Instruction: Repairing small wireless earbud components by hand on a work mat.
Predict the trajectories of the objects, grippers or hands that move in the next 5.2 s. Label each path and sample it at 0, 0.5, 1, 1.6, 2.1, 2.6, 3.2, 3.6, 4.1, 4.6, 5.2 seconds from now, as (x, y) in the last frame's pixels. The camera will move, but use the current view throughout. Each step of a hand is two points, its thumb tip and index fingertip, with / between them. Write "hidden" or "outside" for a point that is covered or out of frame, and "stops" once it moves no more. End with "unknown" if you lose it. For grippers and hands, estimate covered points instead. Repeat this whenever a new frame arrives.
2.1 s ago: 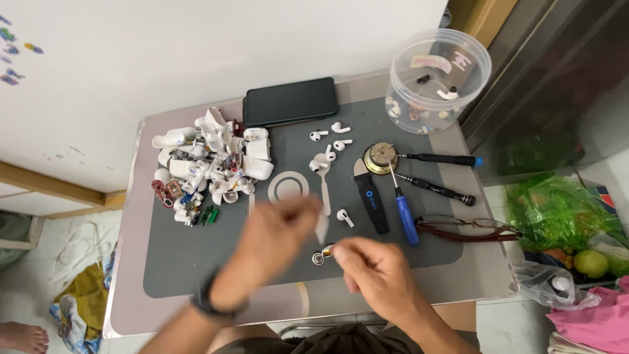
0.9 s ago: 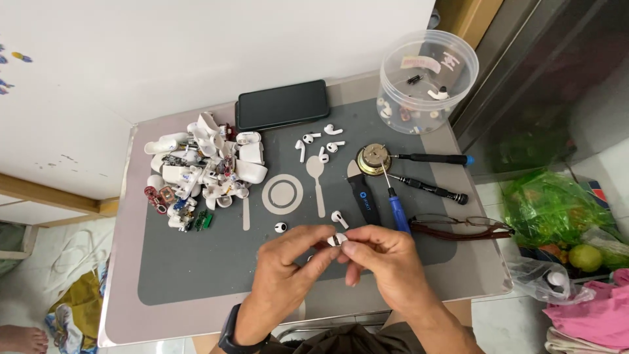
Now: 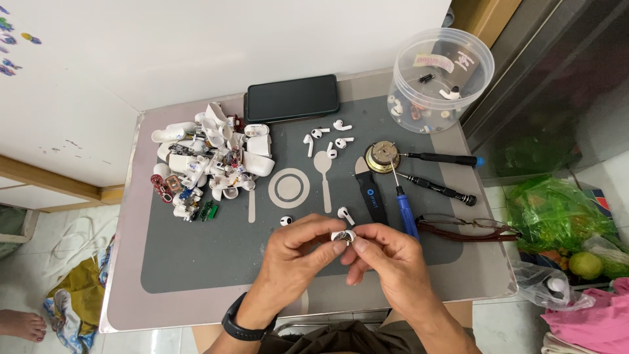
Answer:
white earbud with loose cap: (343, 236) (344, 236) (346, 236) (345, 237) (344, 240) (344, 240) (343, 241) (334, 245) stops
left hand: (342, 246)/(347, 229) (335, 222)/(336, 254) (344, 252)/(346, 231) (347, 250)/(349, 234) (343, 253)/(344, 236) (343, 253)/(344, 238) (340, 254)/(341, 237) (330, 257)/(335, 243) stops
right hand: (358, 243)/(346, 238) (358, 243)/(349, 234) (362, 245)/(350, 238) (357, 251)/(350, 234) (351, 257)/(349, 237) (351, 257)/(349, 239) (348, 258)/(348, 240) (346, 258)/(343, 241) stops

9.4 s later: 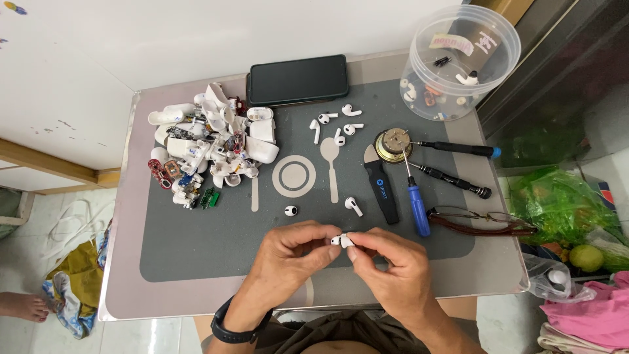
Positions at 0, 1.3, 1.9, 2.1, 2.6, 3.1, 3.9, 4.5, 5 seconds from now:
left hand: (337, 252)/(343, 240) (331, 259)/(337, 253) (340, 256)/(347, 233) (342, 256)/(349, 235) (341, 246)/(352, 229) (342, 244)/(351, 228) (341, 240)/(350, 226) stops

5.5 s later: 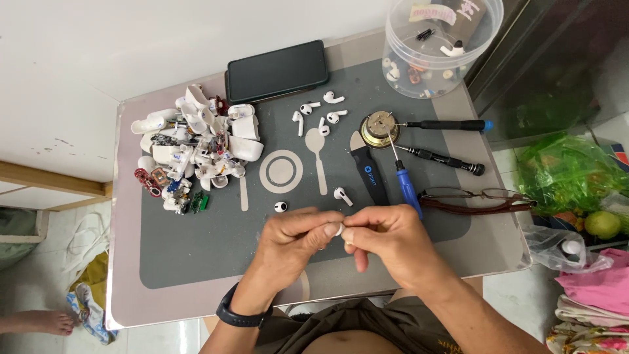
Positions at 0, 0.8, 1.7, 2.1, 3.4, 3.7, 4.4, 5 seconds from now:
white earbud with loose cap: (339, 229) (301, 233) (325, 225) (339, 232) (343, 236) (340, 236) (343, 237) (344, 229)
left hand: (335, 230)/(343, 219) (303, 193)/(308, 183) (318, 231)/(321, 217) (330, 247)/(338, 229) (333, 249)/(338, 230) (331, 246)/(337, 232) (337, 253)/(341, 233) (334, 241)/(339, 224)
right hand: (347, 235)/(339, 232) (317, 240)/(308, 230) (328, 238)/(324, 230) (348, 231)/(340, 232) (351, 235)/(343, 236) (346, 231)/(341, 236) (350, 229)/(344, 234) (349, 238)/(343, 231)

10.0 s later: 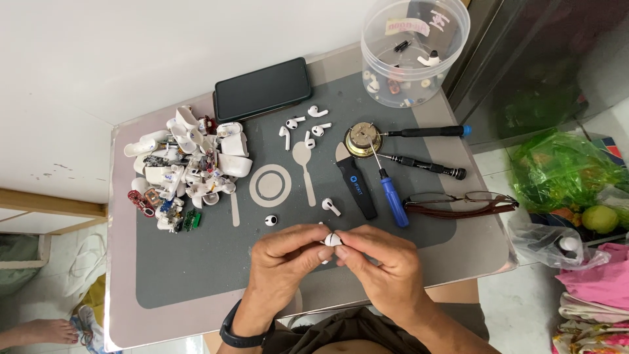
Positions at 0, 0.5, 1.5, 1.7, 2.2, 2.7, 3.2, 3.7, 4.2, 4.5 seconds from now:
white earbud with loose cap: (332, 240) (331, 239) (335, 237) (337, 235) (334, 227) (334, 231) (339, 232) (335, 229) stops
left hand: (329, 255)/(331, 234) (328, 254)/(331, 232) (333, 253)/(333, 231) (330, 250)/(333, 228) (326, 235)/(334, 217) (329, 241)/(335, 222) (335, 240)/(341, 222) (329, 229)/(336, 219) (331, 230)/(337, 217) (328, 225)/(335, 215)
right hand: (339, 255)/(335, 236) (339, 253)/(333, 236) (344, 251)/(338, 242) (346, 247)/(336, 242) (342, 236)/(332, 222) (343, 237)/(332, 230) (345, 235)/(334, 235) (342, 235)/(332, 232) (343, 233)/(334, 228) (344, 230)/(333, 231)

